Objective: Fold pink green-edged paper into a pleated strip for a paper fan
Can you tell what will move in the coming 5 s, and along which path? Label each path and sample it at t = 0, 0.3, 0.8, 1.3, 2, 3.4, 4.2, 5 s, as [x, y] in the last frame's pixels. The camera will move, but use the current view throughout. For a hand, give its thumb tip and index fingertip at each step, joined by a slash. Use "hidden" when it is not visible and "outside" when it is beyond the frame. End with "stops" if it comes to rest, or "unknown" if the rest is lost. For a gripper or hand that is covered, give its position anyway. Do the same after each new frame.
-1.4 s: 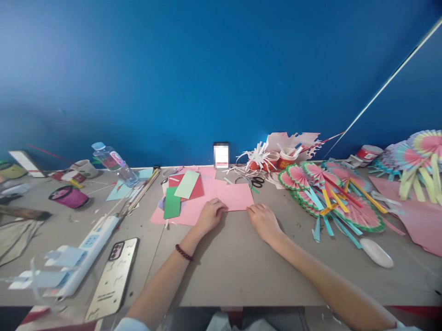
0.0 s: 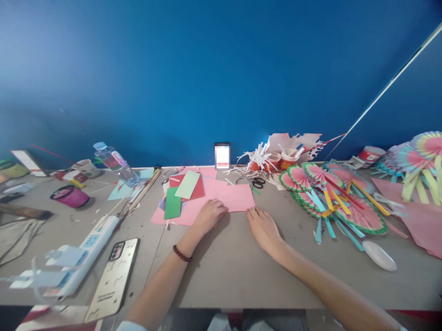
left hand: [225, 211]/[227, 212] [224, 212]/[225, 214] [228, 223]/[230, 213] [235, 227]/[232, 219] [236, 226]/[237, 212] [235, 226]/[238, 216] [225, 211]/[226, 211] [226, 210]/[227, 210]
right hand: [255, 221]/[247, 214] [254, 221]/[247, 214] [251, 223]/[244, 211] [251, 225]/[245, 212] [247, 224]/[241, 210] [248, 223]/[244, 211] [250, 210]/[247, 211] [250, 208]/[248, 209]

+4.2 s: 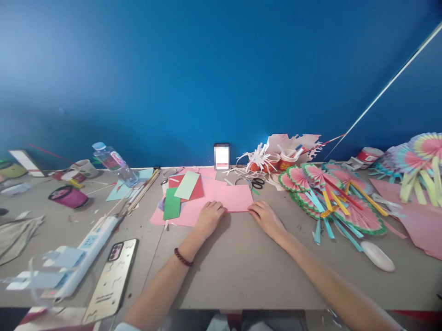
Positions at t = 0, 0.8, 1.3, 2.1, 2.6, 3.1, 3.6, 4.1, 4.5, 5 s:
left hand: [225, 211]/[225, 211] [225, 211]/[226, 211] [225, 211]/[226, 212] [223, 203]/[224, 207] [232, 215]/[233, 209] [237, 218]/[242, 213] [228, 213]/[231, 212] [223, 214]/[226, 213] [228, 215]/[231, 215] [228, 213]/[231, 214]
right hand: [250, 210]/[246, 211] [249, 209]/[247, 210] [248, 209]/[246, 209] [252, 205]/[248, 209] [249, 205]/[248, 206] [241, 214]/[241, 214] [249, 214]/[244, 207] [249, 211]/[246, 212] [247, 216]/[242, 214] [246, 214]/[244, 213]

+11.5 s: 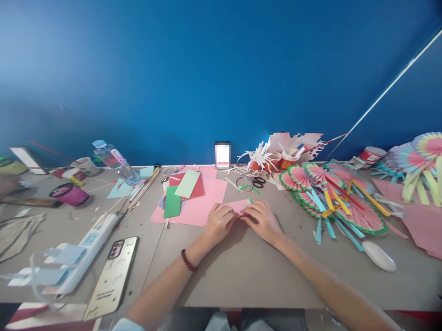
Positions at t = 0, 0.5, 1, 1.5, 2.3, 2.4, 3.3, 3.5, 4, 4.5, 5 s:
pink paper with green edges: [238, 206] [240, 207] [240, 206] [239, 206] [242, 206] [242, 206] [243, 191] [241, 193] [237, 197] [234, 199] [233, 199]
left hand: [237, 215]/[238, 216] [234, 213]/[237, 207] [234, 212]/[237, 211] [232, 213]/[236, 212] [236, 213]/[237, 213] [235, 213]/[236, 214] [248, 227]/[246, 217] [240, 217]/[242, 212] [233, 213]/[234, 213] [226, 213]/[229, 213] [230, 214]/[234, 211]
right hand: [243, 216]/[242, 214] [248, 210]/[246, 214] [247, 210]/[246, 214] [247, 211]/[245, 213] [249, 211]/[243, 214] [248, 212]/[243, 215] [256, 201]/[257, 200] [251, 204]/[255, 204] [245, 209]/[247, 210] [253, 208]/[247, 206] [251, 210]/[246, 212]

